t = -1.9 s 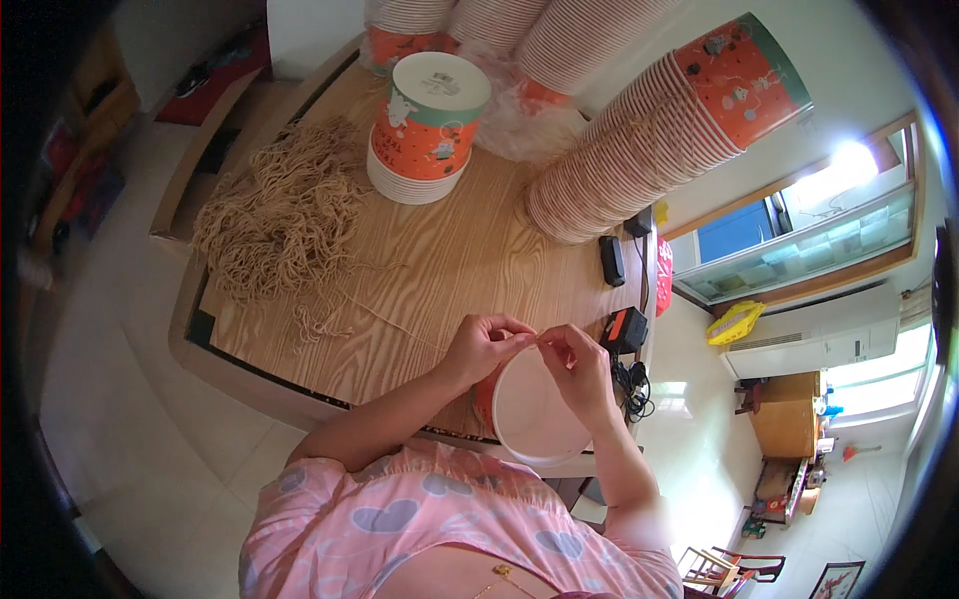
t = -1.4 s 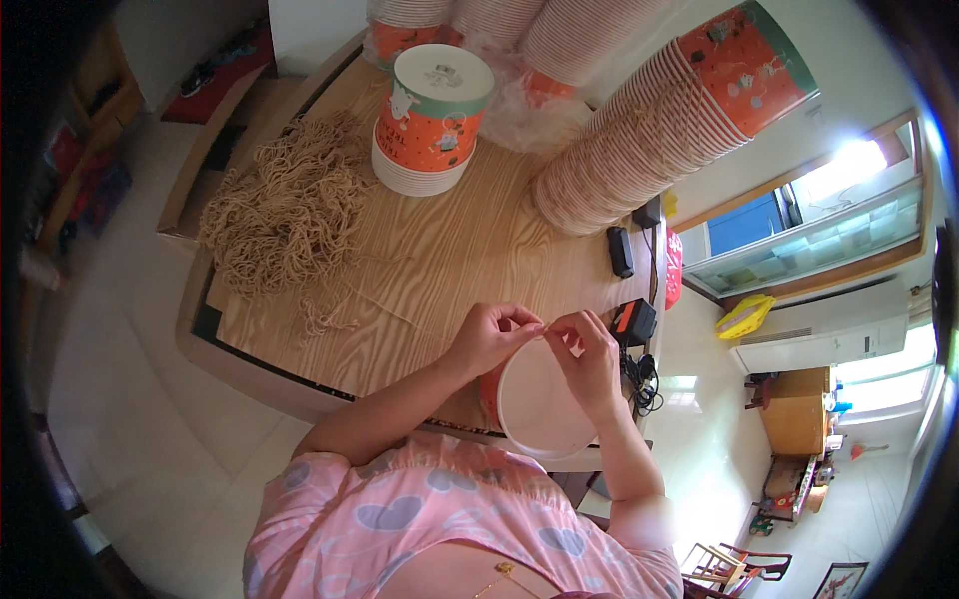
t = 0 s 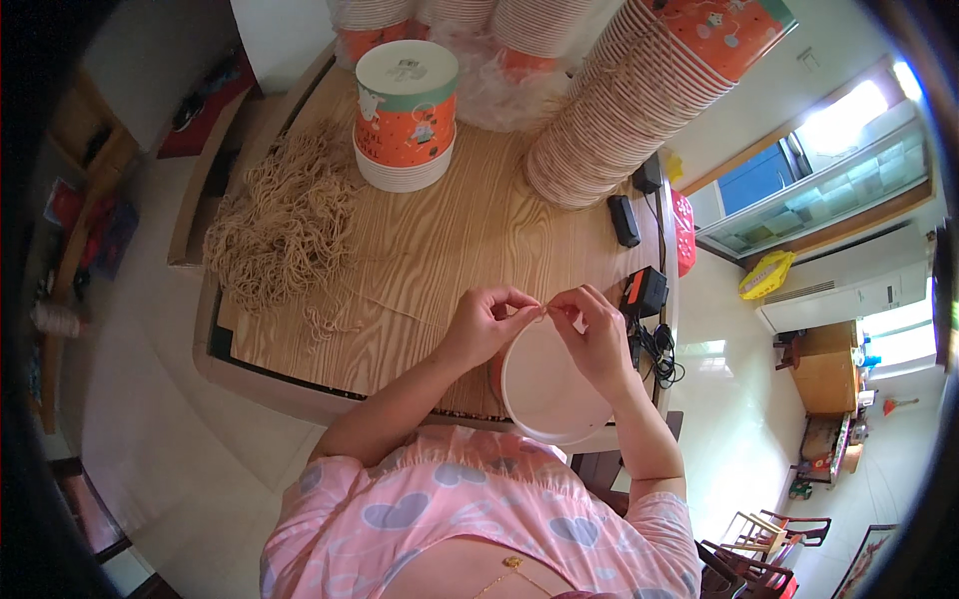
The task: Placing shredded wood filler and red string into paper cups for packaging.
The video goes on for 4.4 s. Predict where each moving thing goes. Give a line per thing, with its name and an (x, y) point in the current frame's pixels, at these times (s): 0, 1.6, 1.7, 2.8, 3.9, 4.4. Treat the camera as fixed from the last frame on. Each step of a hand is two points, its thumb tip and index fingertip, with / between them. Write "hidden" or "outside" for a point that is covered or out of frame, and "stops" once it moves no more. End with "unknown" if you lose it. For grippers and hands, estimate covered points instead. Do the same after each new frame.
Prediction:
piece of tan twine: (544, 310) (540, 311) (540, 311) (537, 313) (527, 324) (531, 319)
left hand: (536, 310)/(535, 307) (529, 307)/(534, 307) (530, 307)/(535, 307) (532, 313)/(535, 310) (517, 312)/(520, 313) (521, 316)/(523, 315)
right hand: (556, 312)/(559, 305) (554, 320)/(557, 313) (554, 320)/(556, 313) (549, 315)/(553, 306) (535, 328)/(549, 320) (543, 322)/(549, 314)

